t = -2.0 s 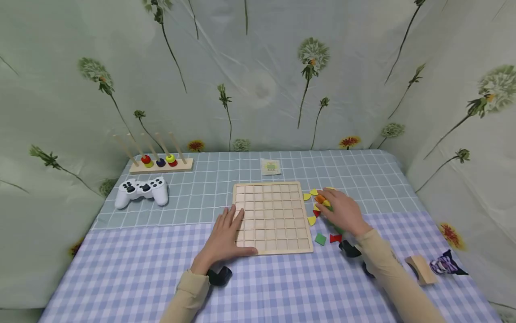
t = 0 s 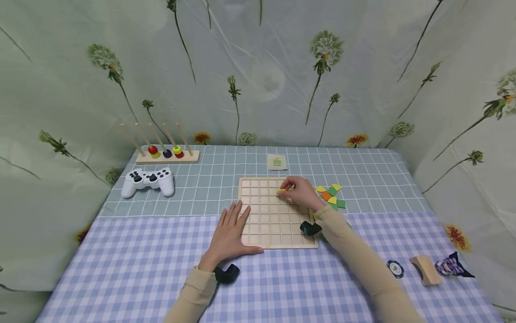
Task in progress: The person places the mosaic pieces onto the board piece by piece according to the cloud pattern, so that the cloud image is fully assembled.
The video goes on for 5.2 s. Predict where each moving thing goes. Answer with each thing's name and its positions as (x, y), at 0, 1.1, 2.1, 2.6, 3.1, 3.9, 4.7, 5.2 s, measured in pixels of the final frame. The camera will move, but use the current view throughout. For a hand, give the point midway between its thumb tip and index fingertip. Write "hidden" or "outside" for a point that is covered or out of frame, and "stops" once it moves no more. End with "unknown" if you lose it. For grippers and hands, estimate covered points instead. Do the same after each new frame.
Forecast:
yellow quarter-circle mosaic piece: (281, 191) (263, 191) stops
orange square mosaic piece: (326, 196) (326, 196) (326, 196) (325, 194) (325, 195) (278, 190) (273, 191) (273, 190)
right hand: (278, 192) (261, 191) (323, 190) (325, 197) (324, 198) (276, 189) (275, 189) (318, 180)

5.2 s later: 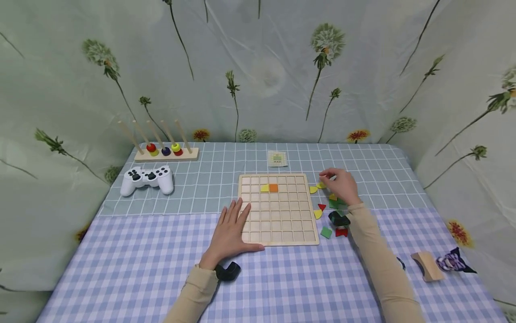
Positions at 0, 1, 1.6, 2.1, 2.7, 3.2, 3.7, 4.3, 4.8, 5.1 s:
yellow quarter-circle mosaic piece: (337, 183) (337, 183) (343, 185) (307, 182) (282, 187) stops
right hand: (319, 177) (336, 184) (342, 187) (305, 184) (281, 186) (281, 188) (301, 189) (333, 197) stops

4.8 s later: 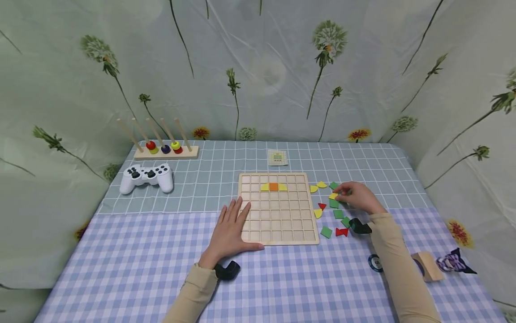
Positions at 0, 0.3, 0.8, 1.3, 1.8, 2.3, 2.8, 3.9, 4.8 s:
yellow quarter-circle mosaic piece: (333, 196) (334, 196) (330, 189) (286, 191) (257, 196) stops
green square mosaic piece: (334, 186) (334, 186) (334, 186) (334, 186) (334, 186) (334, 186) (334, 186) (335, 186) (284, 192)
right hand: (334, 197) (335, 199) (328, 192) (284, 193) (255, 196) (253, 195) (268, 192) (334, 187) (284, 194)

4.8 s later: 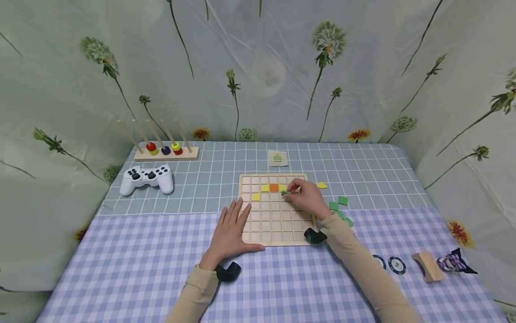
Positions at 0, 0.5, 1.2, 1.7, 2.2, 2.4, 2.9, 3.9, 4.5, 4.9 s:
green square mosaic piece: (285, 193) (265, 195) stops
green square mosaic piece: (343, 200) (343, 200) (343, 200) (344, 200) (344, 200) (344, 200) (325, 196) (274, 196) stops
right hand: (285, 195) (264, 195) (271, 196) (324, 194) (342, 202) (342, 202) (323, 198) (273, 194) (279, 198) (314, 199)

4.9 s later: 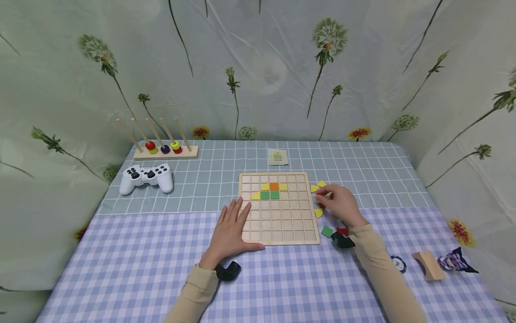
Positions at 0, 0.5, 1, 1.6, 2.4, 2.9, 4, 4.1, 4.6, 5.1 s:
green square mosaic piece: (334, 204) (335, 204) (336, 206) (304, 197) (284, 194) stops
right hand: (314, 198) (331, 206) (333, 207) (304, 197) (284, 193) (283, 195) (320, 212) stops

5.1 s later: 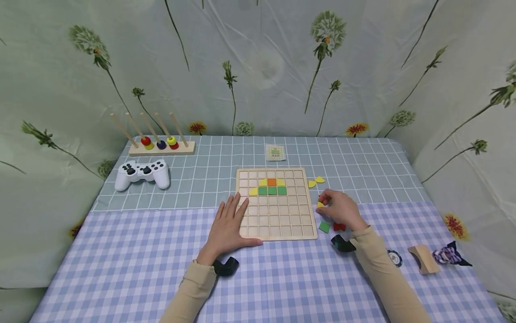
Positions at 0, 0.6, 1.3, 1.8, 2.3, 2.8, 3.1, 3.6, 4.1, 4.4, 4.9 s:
yellow quarter-circle mosaic piece: (321, 205) (301, 190) (290, 191) stops
yellow quarter-circle mosaic piece: (312, 184) hidden hidden (311, 183) (314, 185) (303, 188) (279, 192) (255, 197) stops
right hand: (318, 207) (299, 193) (289, 190) (309, 183) (311, 187) (302, 190) (279, 195) (253, 199) (253, 200) (269, 198) (323, 201)

